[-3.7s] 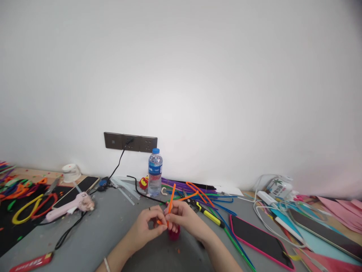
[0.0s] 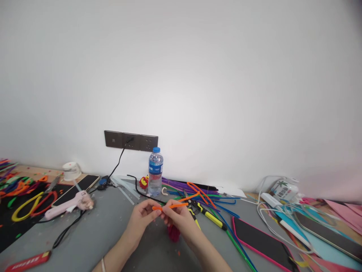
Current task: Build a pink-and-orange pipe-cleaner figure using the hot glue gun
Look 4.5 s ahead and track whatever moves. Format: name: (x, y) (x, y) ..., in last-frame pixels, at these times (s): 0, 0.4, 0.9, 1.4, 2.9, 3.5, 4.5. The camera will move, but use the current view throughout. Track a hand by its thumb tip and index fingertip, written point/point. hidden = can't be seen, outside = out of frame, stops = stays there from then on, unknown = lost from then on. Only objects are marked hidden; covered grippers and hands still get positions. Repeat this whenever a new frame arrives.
short folded orange pipe cleaner: (170, 207) (168, 213) (168, 218) (166, 218) (166, 213) (166, 209) (170, 204)
left hand: (162, 210)/(160, 209) (159, 208)/(159, 205) (160, 207)/(150, 210) (162, 211)/(158, 211) (167, 224)/(157, 217) (164, 214)/(157, 212) (162, 208)/(163, 209)
right hand: (163, 205)/(165, 213) (158, 212)/(163, 217) (164, 219)/(165, 219) (162, 216)/(163, 220) (165, 218)/(165, 218) (165, 210)/(166, 214) (167, 205)/(169, 208)

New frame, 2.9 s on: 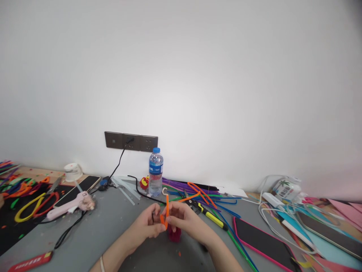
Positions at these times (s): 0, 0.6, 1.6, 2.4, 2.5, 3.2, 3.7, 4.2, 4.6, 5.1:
short folded orange pipe cleaner: (166, 213) (167, 209) (170, 204) (166, 210) (165, 213) (164, 212) (166, 211) (166, 207) stops
left hand: (168, 224)/(158, 217) (164, 214)/(158, 212) (163, 208)/(163, 209) (164, 211)/(162, 214) (161, 207)/(158, 211) (164, 212)/(158, 211) (168, 222)/(163, 223) (163, 219)/(162, 220) (162, 217)/(161, 225) (164, 217)/(163, 218)
right hand: (165, 218)/(165, 219) (165, 210)/(166, 215) (167, 205)/(169, 208) (164, 211)/(169, 213) (164, 214)/(169, 217) (167, 213)/(165, 217) (162, 216)/(166, 215) (163, 208)/(169, 209) stops

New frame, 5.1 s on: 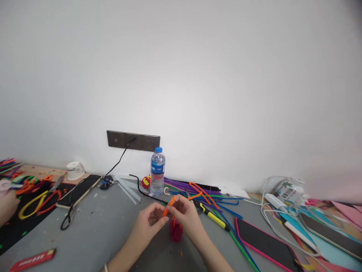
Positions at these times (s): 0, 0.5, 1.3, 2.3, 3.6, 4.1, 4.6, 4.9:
short folded orange pipe cleaner: (169, 206) (168, 208) (171, 207) (166, 212) (172, 226) (170, 219) (169, 216) (167, 212)
left hand: (166, 217)/(165, 217) (168, 217)/(167, 215) (169, 217)/(167, 221) (161, 207)/(162, 212) (173, 229)/(170, 238) (172, 222)/(167, 226) (170, 219)/(166, 226) (168, 217)/(162, 225)
right hand: (165, 207)/(171, 209) (165, 209)/(170, 209) (167, 210)/(173, 210) (168, 212)/(162, 216) (171, 227)/(171, 224) (168, 216)/(170, 215) (168, 213)/(169, 215) (167, 210)/(168, 211)

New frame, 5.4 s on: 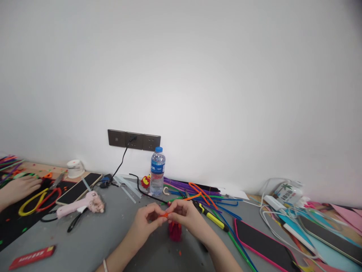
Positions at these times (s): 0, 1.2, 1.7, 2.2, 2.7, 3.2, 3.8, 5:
short folded orange pipe cleaner: (165, 215) (160, 205) (163, 209) (162, 215) (163, 212) (163, 212) (169, 224) (173, 240)
left hand: (167, 217)/(164, 221) (160, 208)/(159, 211) (161, 212)/(160, 214) (162, 215)/(156, 216) (161, 214)/(160, 216) (163, 214)/(163, 213) (168, 227)/(168, 227) (175, 246)/(172, 246)
right hand: (167, 216)/(169, 216) (168, 204)/(169, 206) (163, 210)/(163, 209) (166, 213)/(166, 215) (163, 212)/(165, 212) (167, 209)/(168, 212) (170, 223)/(170, 224) (176, 242)/(173, 239)

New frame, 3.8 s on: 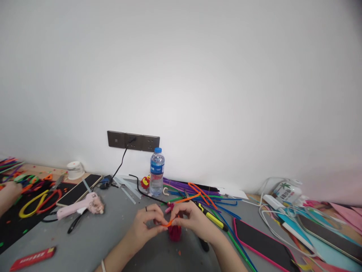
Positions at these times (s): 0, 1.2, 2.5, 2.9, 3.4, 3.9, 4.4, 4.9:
short folded orange pipe cleaner: (169, 224) (173, 240) (176, 223) (176, 223) (169, 223) (162, 206) (163, 212) (165, 212)
long orange pipe cleaner: (189, 198) (189, 198) (189, 198) (189, 198) (189, 198) (189, 198) (191, 201) (193, 205)
left hand: (168, 227)/(168, 227) (174, 246)/(172, 245) (164, 221)/(169, 223) (166, 227)/(174, 221) (166, 224)/(167, 224) (160, 208)/(158, 211) (162, 214)/(161, 215) (162, 213)/(162, 217)
right hand: (169, 223)/(170, 224) (175, 242)/(173, 239) (181, 223)/(179, 223) (180, 224)/(179, 224) (176, 221)/(174, 222) (197, 197)/(194, 199) (202, 200)/(196, 195) (193, 199)/(192, 198)

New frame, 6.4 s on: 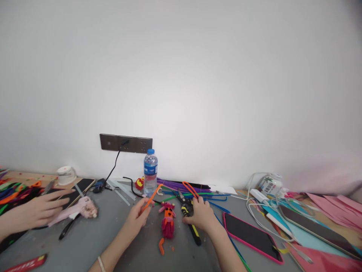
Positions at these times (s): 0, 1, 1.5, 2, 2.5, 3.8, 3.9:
long orange pipe cleaner: (153, 196) (146, 192) (154, 198) (154, 202) (154, 204) (149, 242) (148, 243)
yellow-and-black wire cutters: (189, 215) (181, 201) (174, 211) (173, 207) (173, 209) (169, 226) (170, 227)
left hand: (153, 204)/(154, 206) (148, 199)/(151, 206) (153, 207)/(158, 209) (153, 208)/(161, 206) (154, 210)/(162, 208) (153, 207)/(155, 215) (153, 208)/(154, 217)
right hand: (186, 221)/(192, 202) (185, 209)/(178, 180) (176, 221)/(171, 186) (178, 214)/(171, 186) (178, 218)/(171, 190) (178, 237)/(168, 224) (178, 240)/(168, 226)

